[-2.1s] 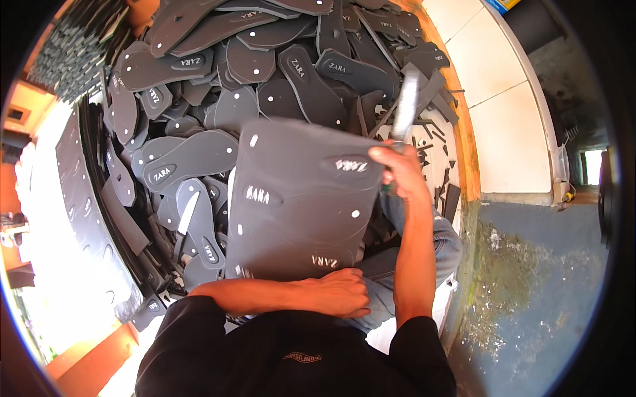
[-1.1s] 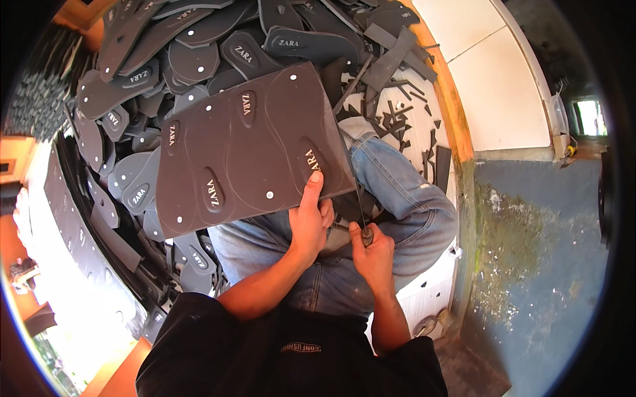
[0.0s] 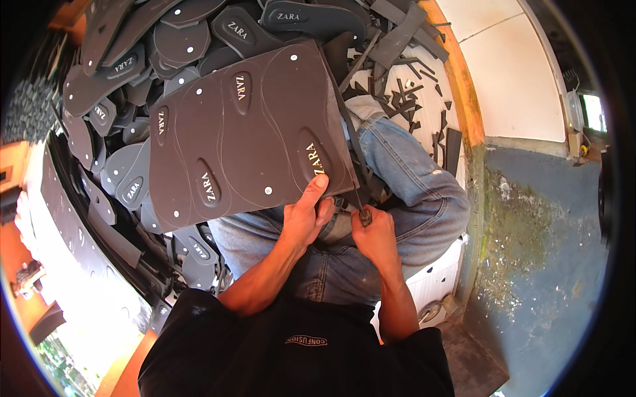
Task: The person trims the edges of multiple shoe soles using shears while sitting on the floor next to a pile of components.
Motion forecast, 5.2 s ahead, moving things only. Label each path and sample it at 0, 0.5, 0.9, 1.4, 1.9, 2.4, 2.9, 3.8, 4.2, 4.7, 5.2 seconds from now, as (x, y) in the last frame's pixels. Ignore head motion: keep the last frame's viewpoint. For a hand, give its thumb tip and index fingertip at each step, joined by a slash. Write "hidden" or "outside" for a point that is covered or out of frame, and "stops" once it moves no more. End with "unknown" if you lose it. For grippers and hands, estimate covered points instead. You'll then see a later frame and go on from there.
black foam sheet with sole outlines: (248, 135) (239, 139) (232, 147) (230, 157) (236, 161) (306, 169) (335, 132) (351, 178) (350, 184) (340, 177) (334, 171)
long knife with green handle: (361, 203) hidden hidden hidden hidden (422, 94) (424, 171) (363, 259) (360, 259) (357, 254) (357, 253)
left hand: (320, 173)/(328, 186) (315, 171)/(322, 191) (313, 169)/(319, 192) (315, 177)/(321, 199) (320, 184)/(331, 207) (343, 275)/(351, 252) (226, 194)/(274, 180) (312, 221)/(316, 216) (312, 230)/(314, 227) stops
right hand: (354, 213)/(360, 221) (330, 184)/(336, 187) (313, 163)/(321, 159) (300, 145)/(311, 140) (313, 162)/(323, 152) (399, 119)/(377, 124) (388, 173)/(388, 180) (356, 272)/(362, 281) (354, 275)/(360, 283) (352, 268)/(355, 274) (351, 263)/(353, 269)

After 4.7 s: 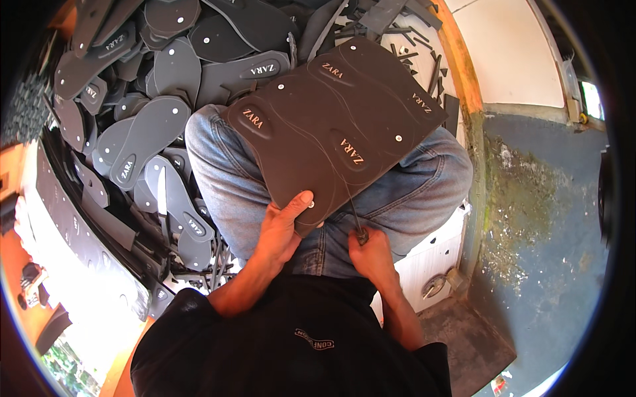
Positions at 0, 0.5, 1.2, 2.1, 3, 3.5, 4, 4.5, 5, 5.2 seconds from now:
black foam sheet with sole outlines: (336, 127) (330, 122) (324, 125) (312, 121) (308, 119) (308, 121) (347, 97) stops
long knife with green handle: (358, 220) (357, 219) (347, 210) hidden hidden hidden (261, 63) (352, 126) (341, 188) (341, 197)
black ZARA sole: hidden hidden hidden hidden hidden hidden (265, 192) (235, 158) (270, 239) (269, 236)
left hand: (306, 193)/(310, 188) (305, 188)/(309, 186) (304, 191)/(307, 192) (293, 192)/(301, 186) (288, 190)/(300, 185) (291, 188)/(302, 184) (267, 265)/(274, 243) (152, 146)/(173, 129) (262, 161)/(266, 161) (264, 166)/(269, 168)
right hand: (353, 235)/(357, 242) (352, 229)/(355, 236) (338, 212)/(341, 216) (331, 186)/(328, 168) (299, 148)/(304, 133) (281, 137)/(291, 127) (254, 93)/(258, 104) (319, 164)/(332, 172) (330, 193)/(348, 205) (331, 204)/(343, 212)

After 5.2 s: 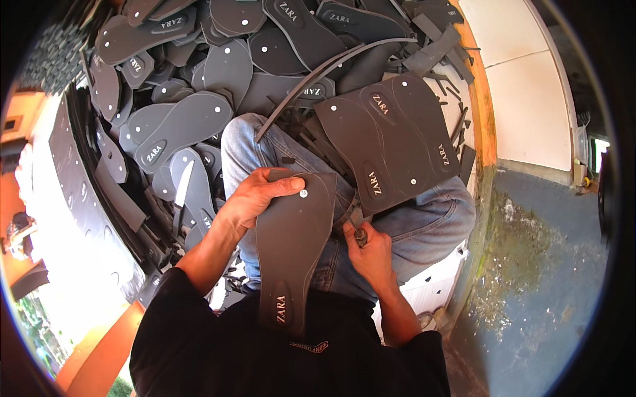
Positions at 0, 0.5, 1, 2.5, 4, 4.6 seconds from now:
long knife with green handle: (359, 224) (370, 144) (436, 162) (380, 215) (407, 221) (379, 203)
black ZARA sole: (292, 248) (300, 250) (329, 128) (308, 219) (332, 161) (321, 172)
left hand: (303, 184)/(304, 186) (320, 181)/(324, 186) (367, 162)/(369, 162) (288, 141)/(293, 148) (366, 178)/(369, 183) (355, 205)/(354, 203)
right hand: (348, 229)/(358, 238) (348, 170)/(353, 186) (391, 176)/(387, 185) (359, 233)/(365, 246) (396, 218)/(401, 236) (376, 213)/(378, 211)

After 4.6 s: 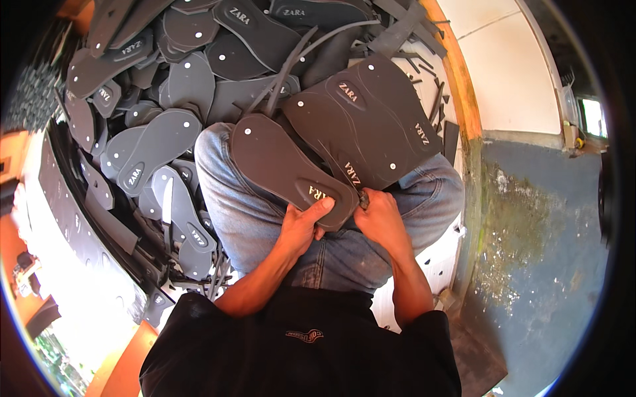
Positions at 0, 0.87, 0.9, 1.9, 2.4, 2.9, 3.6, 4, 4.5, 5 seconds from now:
long knife with green handle: (360, 194) (350, 166) (348, 163) (313, 142) (312, 148) (316, 147) (330, 147) (305, 151) (356, 129) outside
knife with black handle: (167, 208) (169, 209) (168, 210) (283, 158) (307, 134) (292, 129) (260, 134) (258, 153) (201, 240) (201, 240)
black ZARA sole: (291, 172) outside stops
black ZARA sole: (108, 61) (108, 61) (108, 61) (108, 61) (108, 61) (108, 61) (108, 61) (108, 61) (108, 61) (88, 65)
left hand: (331, 200)/(332, 198) (177, 239)/(163, 226) (177, 238)/(163, 227) (273, 176)/(267, 163) (276, 178)/(271, 167) (262, 175)/(258, 164) (242, 173)/(235, 165) (241, 196)/(230, 186) (169, 167)/(165, 162) (121, 37)/(98, 42)
right hand: (358, 205)/(360, 202) (346, 195)/(353, 191) (344, 191)/(351, 187) (327, 165)/(324, 175) (328, 170)/(325, 177) (332, 172)/(330, 179) (339, 165)/(334, 176) (315, 168)/(309, 177) (353, 155)/(350, 147) outside

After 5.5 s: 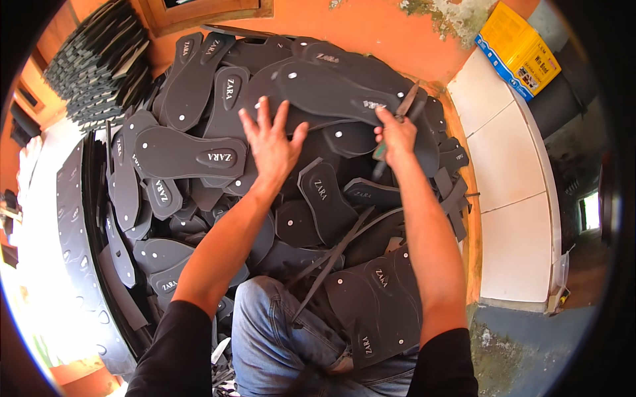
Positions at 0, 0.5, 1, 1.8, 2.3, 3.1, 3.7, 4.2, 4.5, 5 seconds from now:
black foam sheet with sole outlines: (378, 306) (378, 306) (378, 306) (380, 306) (401, 266) (382, 309) (500, 338) (365, 332) (347, 326) (359, 335)
long knife with green handle: (402, 111) (434, 205) (435, 271) (431, 292) (478, 284) (436, 284) (537, 342) (451, 299) (438, 342) (365, 390)
black ZARA sole: (333, 94) (397, 111) (397, 111) hidden hidden hidden hidden hidden hidden hidden
black ZARA sole: (326, 201) (324, 195) (337, 147) (381, 227) (381, 227) (381, 227) (381, 227) (381, 227) (381, 227) hidden
black ZARA sole: (376, 196) (376, 196) (388, 172) (416, 222) (416, 222) (416, 222) (416, 222) (416, 222) (416, 222) hidden
long thin foam strip: (353, 236) (353, 236) (353, 236) (353, 236) (360, 223) (370, 206) (447, 211) (456, 269) stops
long thin foam strip: (330, 263) (330, 263) (330, 263) (330, 263) (330, 263) (349, 238) (427, 225) (439, 255) (439, 255) hidden
left hand: (304, 126)/(286, 103) (329, 227)/(339, 205) (298, 142)/(304, 125) (308, 274)/(319, 274) (360, 316)/(356, 303) (312, 267)/(311, 236) (428, 286)/(423, 254) (320, 350)/(323, 332) (325, 354)/(325, 342) (335, 361)/(335, 367)
right hand: (378, 108)/(386, 114) (428, 215)/(436, 213) (432, 284)/(438, 281) (428, 294)/(435, 294) (464, 289)/(465, 291) (423, 293)/(425, 296) (522, 342)/(520, 334) (425, 302)/(422, 299) (412, 356)/(412, 348) outside

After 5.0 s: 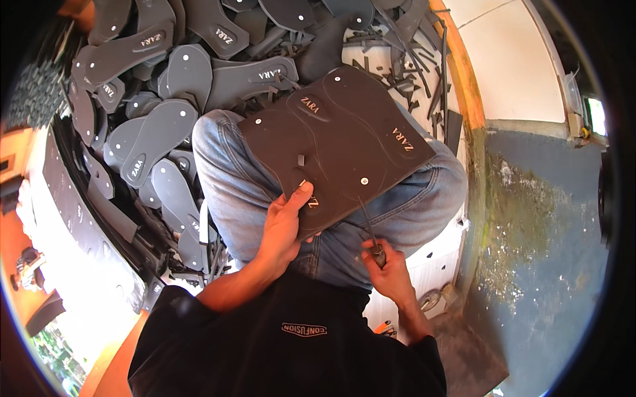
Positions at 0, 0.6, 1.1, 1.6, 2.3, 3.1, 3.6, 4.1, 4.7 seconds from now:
black foam sheet with sole outlines: (336, 147) (335, 150) (331, 143) (326, 136) (319, 130) (309, 129) (300, 126) (318, 113) (318, 113)
long knife with green handle: (372, 234) (367, 248) (365, 240) (366, 228) hidden hidden hidden hidden (291, 92)
black ZARA sole: hidden hidden hidden hidden hidden hidden hidden (281, 171) (236, 164)
left hand: (309, 180)/(316, 194) (312, 188)/(319, 199) (316, 191)/(318, 202) (319, 186)/(322, 202) (323, 181)/(326, 200) (319, 182)/(323, 202) (313, 185)/(319, 202) (304, 193)/(309, 212) (245, 208)/(256, 195)
right hand: (366, 254)/(367, 247) (365, 267)/(363, 261) (362, 256)/(361, 257) (362, 235)/(364, 237) (334, 208)/(339, 197) (322, 173)/(328, 158) (330, 150)/(336, 140) (306, 124)/(313, 116) (258, 138)/(269, 153)

